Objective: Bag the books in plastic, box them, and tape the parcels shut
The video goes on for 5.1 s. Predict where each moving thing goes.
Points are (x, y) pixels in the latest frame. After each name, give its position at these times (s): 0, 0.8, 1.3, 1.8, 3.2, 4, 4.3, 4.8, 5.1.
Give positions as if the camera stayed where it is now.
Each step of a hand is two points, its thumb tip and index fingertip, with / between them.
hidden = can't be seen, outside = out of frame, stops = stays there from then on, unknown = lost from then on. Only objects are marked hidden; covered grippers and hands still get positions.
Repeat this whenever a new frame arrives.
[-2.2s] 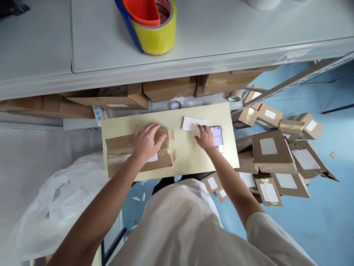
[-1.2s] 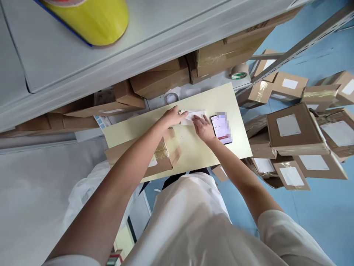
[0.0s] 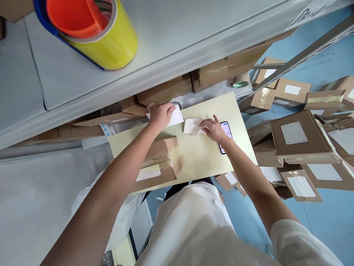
white adhesive label: (169, 115) outside outside outside outside outside outside outside (147, 246)
label backing paper: hidden hidden hidden hidden (112, 247) outside outside hidden hidden
left hand: (174, 107)/(174, 110) (129, 224)/(134, 213) outside outside (109, 232)/(112, 231) outside outside (198, 238)/(201, 221) (136, 235)/(146, 218)
right hand: (205, 128)/(198, 126) (136, 230)/(120, 225) outside outside (158, 258)/(169, 245) outside outside outside/(245, 246) (173, 231)/(179, 218)

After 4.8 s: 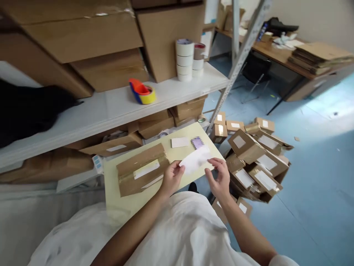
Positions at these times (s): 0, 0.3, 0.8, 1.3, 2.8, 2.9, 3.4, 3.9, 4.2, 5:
taped cardboard box: (143, 169) (143, 169) (143, 169) (143, 169) (143, 169) (143, 169) (143, 169) (144, 172) (171, 172) (301, 155)
white adhesive label: (195, 159) (160, 179) (140, 176) (144, 166) (145, 168) (144, 167) (144, 167) (145, 171) (173, 173) (303, 157)
left hand: (186, 165)/(187, 164) (148, 185)/(152, 183) (129, 180)/(133, 179) (133, 171)/(124, 164) (139, 176)/(134, 163) (130, 182)/(120, 171) (120, 181)/(112, 175) (120, 179)/(122, 172) (143, 177)/(144, 165) (264, 151)/(255, 140)
right hand: (207, 169)/(207, 161) (173, 169)/(175, 172) (149, 167)/(155, 168) (156, 159)/(159, 151) (152, 167)/(158, 154) (158, 170)/(165, 156) (176, 161)/(187, 152) (161, 161)/(168, 153) (200, 175)/(201, 164) (289, 184)/(300, 181)

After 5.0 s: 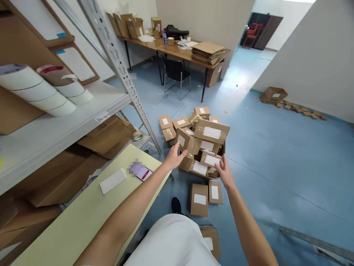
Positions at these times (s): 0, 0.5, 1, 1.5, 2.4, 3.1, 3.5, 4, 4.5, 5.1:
left hand: (186, 150)/(179, 141) (123, 240)/(125, 227) outside outside unknown
right hand: (214, 165)/(222, 155) (153, 201)/(155, 182) outside outside unknown

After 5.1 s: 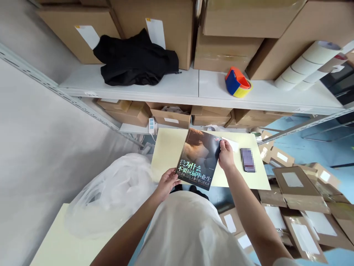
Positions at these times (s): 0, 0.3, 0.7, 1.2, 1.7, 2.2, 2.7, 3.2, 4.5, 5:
dark paperback book: (199, 159) (198, 157) (206, 155) (212, 152) (211, 150) (208, 153) (196, 157) (197, 159) (168, 142) (168, 144)
left hand: (179, 175)/(178, 170) (178, 169)/(178, 165) (183, 162)/(186, 160) (191, 157)/(186, 156) (190, 163)/(189, 159) (185, 166)/(183, 160) unknown
right hand: (221, 140)/(219, 144) (220, 143)/(219, 142) (223, 140)/(223, 135) (224, 131)/(220, 131) (233, 134)/(230, 131) (233, 137)/(230, 130) (218, 138)/(217, 135) (209, 141)/(207, 134) (176, 147)/(176, 145) (178, 150)/(178, 148)

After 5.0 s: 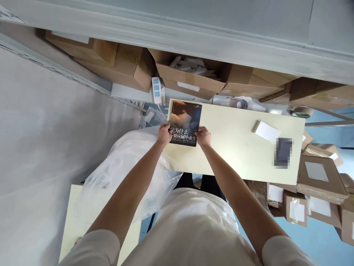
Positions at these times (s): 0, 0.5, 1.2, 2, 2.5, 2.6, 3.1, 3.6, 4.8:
orange and blue tape dispenser with yellow tape: outside outside outside (265, 156) (261, 153) stops
left hand: (171, 131)/(173, 124) (185, 126)/(185, 117) outside (268, 160)/(258, 155) (256, 164)/(245, 157) (251, 170)/(239, 160) (193, 201)/(188, 186) (137, 194)/(132, 184) outside
right hand: (197, 133)/(197, 129) (224, 136)/(226, 126) outside (266, 168)/(268, 157) (270, 168)/(272, 159) (273, 172)/(277, 164) (234, 168)/(228, 166) (150, 178)/(144, 174) outside

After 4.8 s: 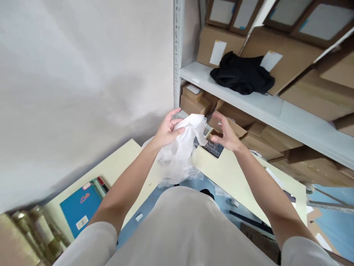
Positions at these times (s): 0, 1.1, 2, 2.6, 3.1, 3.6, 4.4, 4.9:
dark paperback book: (213, 144) (213, 144) (213, 144) (213, 144) (216, 142) (224, 131) (246, 179) (238, 182)
translucent plastic bag: (185, 137) (240, 157) (216, 175) (216, 174) (214, 171) stops
left hand: (186, 130)/(180, 110) (233, 145)/(227, 134) (216, 174)/(218, 165) (215, 165)/(212, 154) (206, 145)/(206, 145) (213, 134)/(214, 133) (231, 182)/(234, 181) (227, 189)/(225, 177)
right hand: (207, 138)/(210, 117) (291, 176)/(286, 177) (236, 185)/(238, 175) (236, 175)/(242, 169) (217, 151)/(219, 150) unknown

